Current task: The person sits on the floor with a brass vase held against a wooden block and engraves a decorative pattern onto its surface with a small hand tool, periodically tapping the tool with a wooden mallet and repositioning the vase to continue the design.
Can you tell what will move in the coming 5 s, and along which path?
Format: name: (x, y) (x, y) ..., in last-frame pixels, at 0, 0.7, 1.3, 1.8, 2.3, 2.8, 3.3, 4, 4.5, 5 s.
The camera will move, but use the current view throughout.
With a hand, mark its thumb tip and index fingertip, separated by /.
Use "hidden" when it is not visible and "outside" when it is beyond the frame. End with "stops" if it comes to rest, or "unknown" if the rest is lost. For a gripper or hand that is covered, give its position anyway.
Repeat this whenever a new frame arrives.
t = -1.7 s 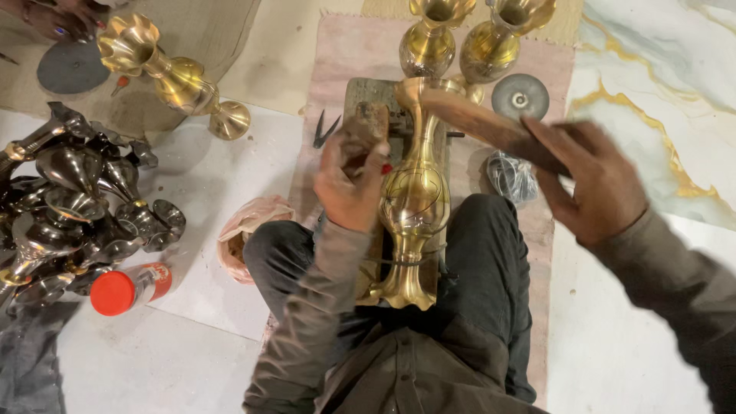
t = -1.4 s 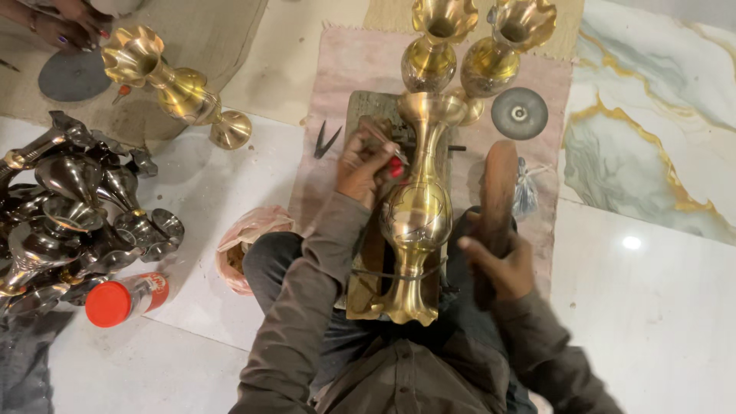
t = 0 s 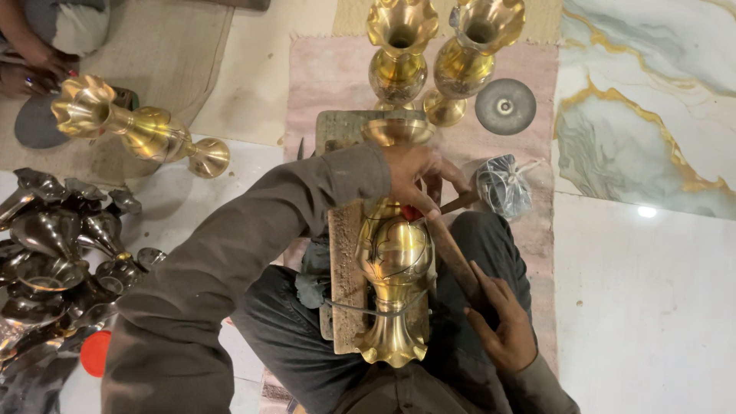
wooden mallet stick: (462, 270) (484, 268) (527, 258) (543, 238) (520, 232) (520, 211) (538, 184) (537, 164) (529, 165) (501, 158)
small engraving chisel with red tip: (446, 206) (450, 213) (455, 217) (451, 211) (451, 204) (448, 196) (444, 192) (442, 185) (437, 179) (433, 176)
left hand: (435, 216)/(469, 187) (437, 224)/(476, 202) (437, 228)/(476, 220) (437, 220)/(477, 202) (436, 215)/(473, 195) (435, 210)/(465, 188) (435, 205)/(460, 173) (435, 202)/(457, 167) (428, 197)/(445, 161) (428, 195)/(442, 155)
right hand: (468, 308)/(478, 263) (483, 305)/(497, 264) (505, 300)/(531, 267) (511, 287)/(540, 245) (524, 270)/(541, 225) (524, 247)/(539, 201) (528, 233)/(542, 188) (528, 218)/(535, 168) (531, 203)/(539, 160) (531, 188)/(524, 140)

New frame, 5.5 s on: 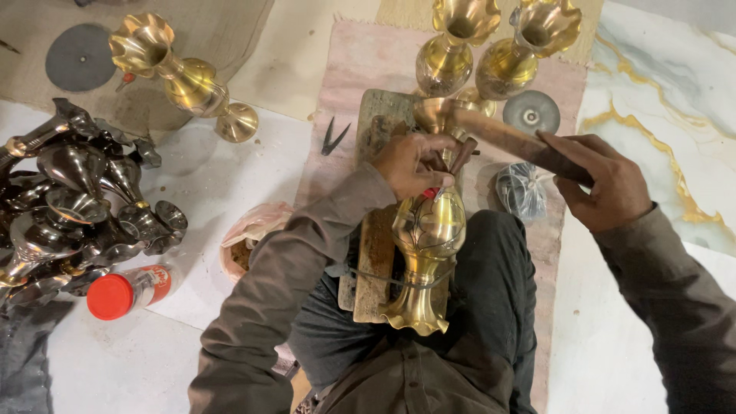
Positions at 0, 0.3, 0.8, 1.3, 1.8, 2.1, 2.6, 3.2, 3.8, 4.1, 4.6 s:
wooden mallet stick: (527, 147) (542, 117) (527, 102) (516, 89) (488, 121) (482, 113) (463, 71) (504, 155) (513, 237) (513, 243) (555, 246)
small engraving chisel with red tip: (455, 166) (450, 164) (441, 166) (438, 167) (433, 166) (428, 166) (421, 174) (415, 163) (468, 195) (468, 199) (469, 210)
left hand: (449, 183)/(460, 148) (446, 181)/(450, 143) (442, 179)/(441, 140) (440, 180)/(429, 146) (439, 179)/(429, 148) (434, 179)/(419, 149) (429, 185)/(415, 160) (421, 168)/(415, 145) (453, 207)/(484, 180) (454, 209)/(488, 188) (455, 215)/(491, 199)
right hand: (554, 181)/(551, 130) (555, 166)/(550, 117) (555, 152)/(537, 103) (548, 133)/(529, 81) (543, 129)/(501, 88) (544, 120)/(494, 86) (528, 107)/(484, 59) (555, 189)/(527, 154) (519, 280)/(523, 239) (535, 283)/(534, 239) (555, 277)/(574, 242)

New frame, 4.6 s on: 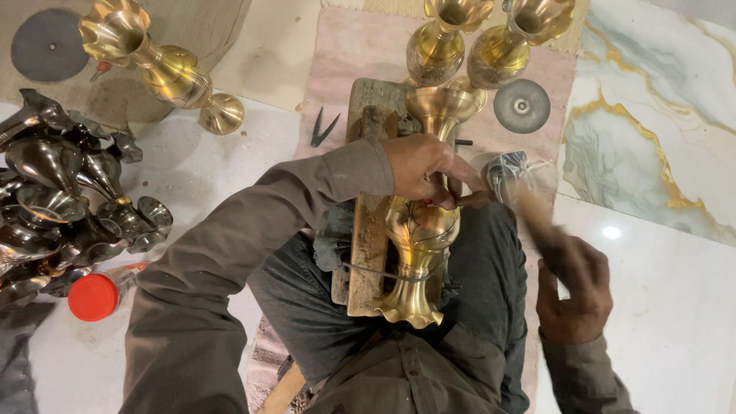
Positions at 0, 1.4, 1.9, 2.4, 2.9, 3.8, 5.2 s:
wooden mallet stick: (546, 236) (591, 183) (589, 182) (583, 187) (564, 198) (568, 159) (517, 145)
small engraving chisel with red tip: (462, 201) (458, 184) (460, 183) (463, 186) (463, 184) (455, 177) (446, 168)
left hand: (448, 206)/(484, 189) (448, 198)/(477, 172) (448, 199)/(475, 171) (449, 198)/(477, 173) (449, 196)/(477, 172) (445, 190)/(471, 155) (441, 186)/(455, 148)
right hand: (547, 265)/(565, 231) (575, 229)/(609, 184) (564, 234)/(600, 190) (557, 233)/(591, 194) (557, 225)/(567, 184) (571, 199)/(588, 153) (561, 174)/(547, 130)

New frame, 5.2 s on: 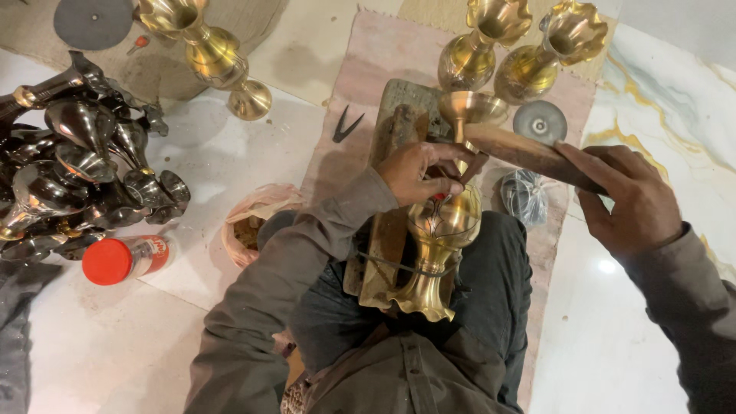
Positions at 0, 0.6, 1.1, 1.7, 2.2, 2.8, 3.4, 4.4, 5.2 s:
wooden mallet stick: (538, 159) (538, 131) (504, 133) (489, 99) (476, 98) (499, 111) (488, 106) (514, 136) (516, 235)
small engraving chisel with red tip: (466, 175) (454, 171) (444, 172) (436, 175) (432, 174) (428, 178) (424, 182) (418, 200) (469, 197)
left hand: (459, 191)/(476, 156) (457, 187)/(450, 147) (453, 186)/(442, 150) (442, 185)/(432, 154) (437, 185)/(426, 158) (434, 188)/(422, 162) (431, 191)/(416, 170) (433, 202)/(414, 188) (461, 213)/(484, 176)
right hand: (578, 190)/(569, 147) (568, 165)/(549, 120) (559, 148)/(527, 106) (544, 130)/(506, 84) (546, 130)/(488, 94) (536, 124)/(475, 93) (526, 118)/(462, 96) (541, 136)/(471, 118) (531, 271)/(540, 230)

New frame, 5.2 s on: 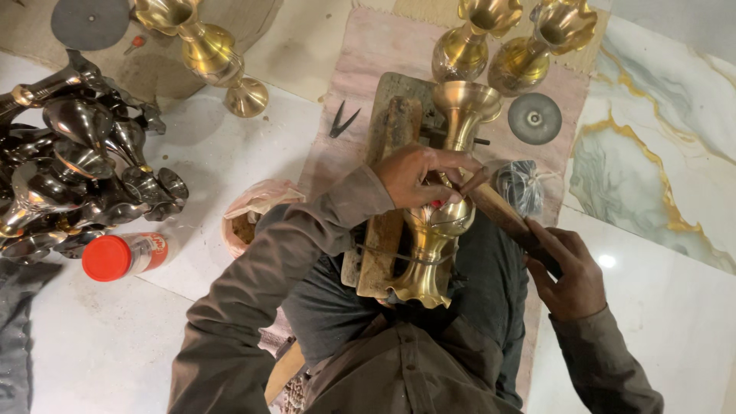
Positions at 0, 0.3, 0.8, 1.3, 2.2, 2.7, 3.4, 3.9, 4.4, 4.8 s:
wooden mallet stick: (512, 225) (524, 221) (555, 211) (580, 185) (540, 191) (581, 176) (573, 188) (578, 175) (566, 185) (566, 170)
small engraving chisel with red tip: (465, 187) (468, 189) (470, 190) (468, 187) (463, 188) (461, 188) (460, 190) (453, 194) (452, 194) (444, 198)
left hand: (457, 203)/(479, 166) (460, 203)/(490, 168) (457, 201)/(489, 171) (461, 202)/(487, 164) (459, 199)/(479, 164) (455, 200)/(475, 168) (449, 201)/(470, 169) (439, 200)/(464, 176) (447, 201)/(464, 173) (437, 203)/(454, 180)
right hand: (528, 260)/(535, 219) (535, 257)/(540, 217) (567, 245)/(582, 202) (569, 235)/(585, 192) (572, 227)/(575, 182) (577, 221)/(601, 169) (571, 219)/(579, 176) (579, 217)/(592, 169) (567, 212)/(561, 172) (574, 202)/(579, 155)

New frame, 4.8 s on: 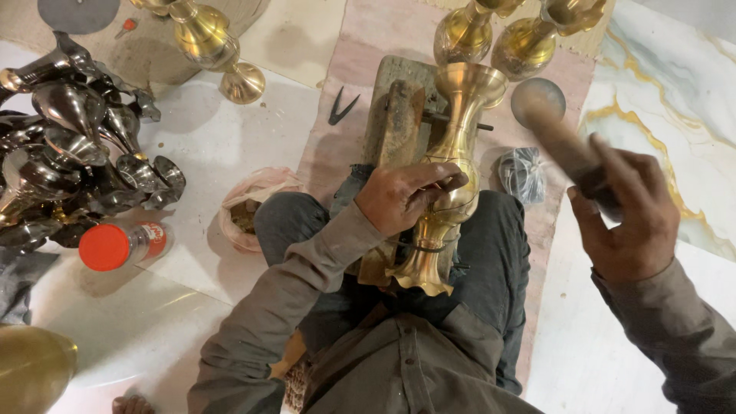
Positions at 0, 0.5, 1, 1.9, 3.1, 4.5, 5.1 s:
wooden mallet stick: (573, 155) (526, 171) (545, 147) (516, 147) (500, 133) (473, 145) (490, 173)
small engraving chisel with red tip: (446, 185) (442, 188) (439, 185) (432, 190) (418, 191) (408, 208) hidden
left hand: (438, 190)/(457, 166) (426, 191)/(450, 168) (434, 190)/(451, 163) (433, 195)/(440, 169) (427, 196)/(428, 170) (422, 205)/(416, 185) (422, 211)/(415, 199)
right hand: (580, 188)/(587, 140) (571, 195)/(553, 157) (567, 183)/(551, 140) (553, 182)/(526, 140) (554, 172)/(522, 130) (538, 172)/(500, 135) (538, 174)/(488, 157)

